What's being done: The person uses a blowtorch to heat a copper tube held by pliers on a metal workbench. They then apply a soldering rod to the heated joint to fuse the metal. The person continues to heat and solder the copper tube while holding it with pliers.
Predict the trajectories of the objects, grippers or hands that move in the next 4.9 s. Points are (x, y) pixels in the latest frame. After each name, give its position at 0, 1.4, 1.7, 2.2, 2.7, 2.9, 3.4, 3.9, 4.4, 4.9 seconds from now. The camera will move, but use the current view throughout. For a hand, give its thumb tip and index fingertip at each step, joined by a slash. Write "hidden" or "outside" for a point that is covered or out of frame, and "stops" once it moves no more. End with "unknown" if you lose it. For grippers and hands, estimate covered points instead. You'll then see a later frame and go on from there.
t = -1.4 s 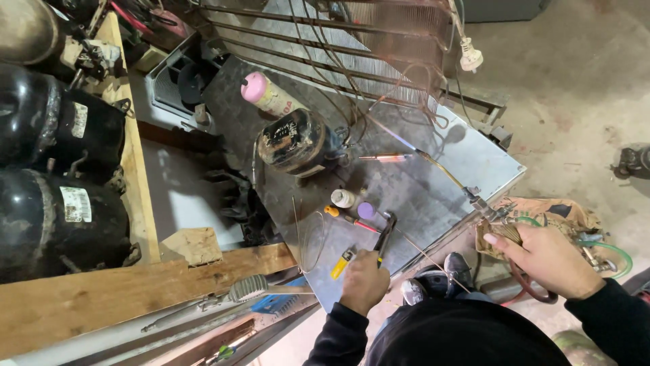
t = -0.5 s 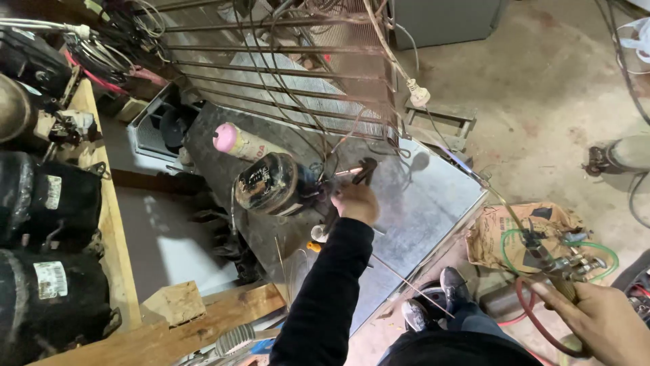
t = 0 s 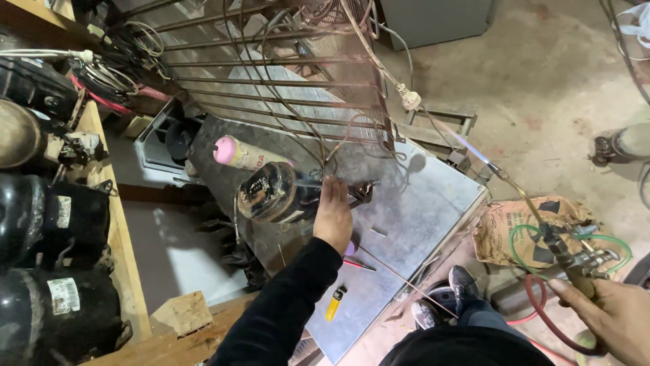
brass gas blowtorch: (555, 242) (558, 245) (556, 243) (560, 249) (579, 261) (582, 261) (504, 256) (448, 249) (454, 257) (457, 250)
black and yellow groove-joint pliers: (353, 198) (321, 234) (305, 225) (313, 224) (319, 220) (321, 219) (320, 223) (327, 221) (323, 222) (331, 223)
copper filter-drier tube: (364, 189) (333, 204) (333, 204) (333, 204) (333, 204) (333, 203) (340, 203) (340, 204) (336, 203) (341, 199)
left hand: (340, 211)/(332, 191) (328, 241)/(320, 245) (307, 241)/(300, 237) (316, 242)/(306, 243) (300, 245)/(302, 244) (299, 243)/(300, 243) (310, 244)/(307, 243) (321, 238)/(320, 237) (323, 238)/(324, 241) (327, 238)/(331, 242)
right hand: (559, 287)/(570, 301) (563, 291)/(575, 306) (565, 294)/(578, 307) (568, 297)/(569, 301) (582, 307)/(594, 322) (584, 309)/(589, 318) (521, 302)/(539, 319) (458, 282)/(495, 306) (465, 295)/(502, 322) (468, 291)/(495, 313)

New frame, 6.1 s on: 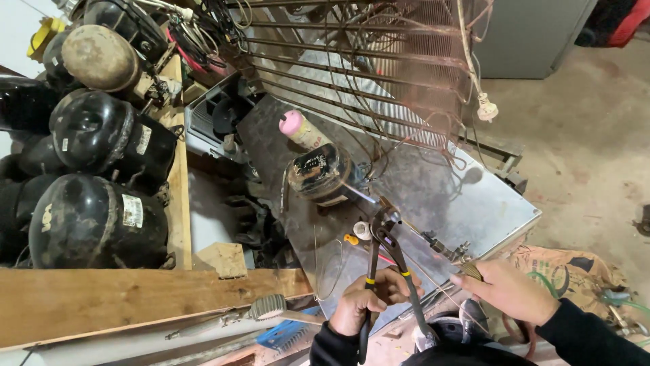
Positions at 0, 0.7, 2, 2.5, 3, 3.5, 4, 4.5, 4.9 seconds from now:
brass gas blowtorch: (437, 245) (427, 228) (473, 215) (465, 217) (462, 218) (462, 216) (460, 215) (459, 215) (454, 214)
black and yellow groove-joint pliers: (387, 264) (386, 260) (388, 212) (388, 211) (385, 214) (386, 215) stops
copper filter-drier tube: (387, 207) (379, 206) (364, 170) stops
left hand: (375, 307)/(405, 293) (378, 304)/(403, 288) (398, 228)/(405, 220) (399, 229)/(406, 220) (395, 232)/(403, 223) (395, 233)/(404, 224) (399, 230)/(407, 224) stops
right hand: (456, 279)/(479, 291) (443, 259)/(460, 268) (478, 248)/(490, 261) (473, 249)/(486, 264) (470, 248)/(488, 260) (472, 245)/(486, 257) (471, 245)/(485, 254) (468, 243)/(474, 245) (466, 242)/(472, 242)

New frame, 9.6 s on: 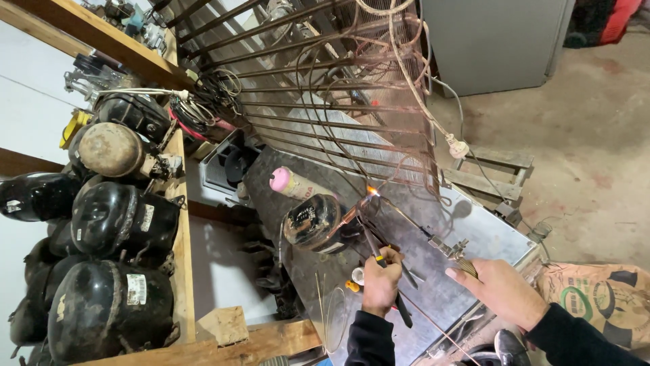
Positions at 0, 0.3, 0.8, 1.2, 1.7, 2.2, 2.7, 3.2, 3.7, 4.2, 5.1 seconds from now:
brass gas blowtorch: (440, 245) (439, 245) (439, 244) (437, 243) (437, 243) (438, 242) (437, 241) (440, 239) (440, 241) (441, 240) (460, 231)
right hand: (451, 273)/(468, 279) (450, 273)/(469, 281) (449, 273)/(469, 280) (448, 273)/(465, 278) (447, 272)/(465, 279) (450, 272)/(467, 277) (449, 272)/(473, 280) (450, 268)/(472, 277) (451, 269)/(473, 277) (451, 268)/(468, 274) (464, 261)/(487, 273)

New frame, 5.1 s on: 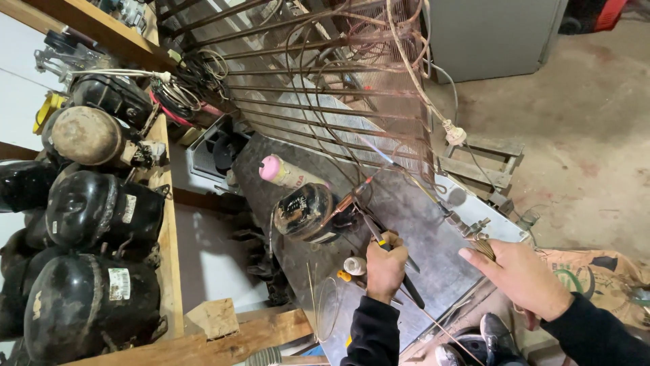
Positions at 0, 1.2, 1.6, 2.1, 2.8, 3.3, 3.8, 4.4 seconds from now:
brass gas blowtorch: (458, 222) (453, 230) (462, 234) (454, 241) (446, 242) (455, 244) (450, 242) (443, 237)
black and yellow groove-joint pliers: (385, 240) (379, 251) (424, 251) (446, 258) stops
long thin soldering rod: (428, 315) (428, 315) (428, 315) (438, 324) (425, 315) (434, 329) (260, 329) (180, 288)
left hand: (401, 251)/(401, 249) (393, 261)/(376, 226) (432, 271)/(427, 255) (432, 321)/(437, 295) (441, 348)/(437, 343) outside (240, 317)/(239, 304) (239, 273)/(255, 263)
right hand: (462, 252)/(484, 264) (460, 262)/(476, 271) (467, 267)/(491, 287) (461, 274)/(475, 278) (456, 272)/(474, 280) (463, 276)/(480, 284) (460, 273)/(478, 279) (455, 268)/(471, 273)

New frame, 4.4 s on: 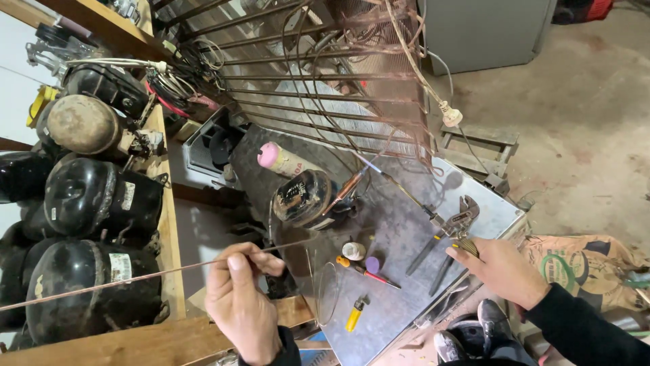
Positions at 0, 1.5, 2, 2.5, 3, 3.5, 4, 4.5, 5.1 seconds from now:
brass gas blowtorch: (440, 223) (436, 223) (434, 222) (434, 220) (432, 221) (431, 220) (432, 220) (432, 219) (454, 167)
long thin soldering rod: (183, 267) (207, 193) (209, 190) (210, 188) (210, 188) (209, 185) (208, 185) (206, 183) (193, 161)
left hand: (241, 253)/(256, 244) (243, 184)/(256, 182) (247, 182)/(259, 180) (249, 181)/(260, 178) (250, 180)/(262, 177) (250, 179)/(261, 176) (250, 179)/(262, 176) (253, 177)/(264, 175) (231, 160)/(244, 159)
right hand: (451, 252)/(468, 257) (446, 248)/(465, 258) (445, 248)/(467, 259) (445, 245)/(468, 258) (443, 246)/(466, 258) (442, 246)/(462, 256) (444, 246)/(461, 255) (444, 245)/(461, 252) (485, 175)/(520, 188)

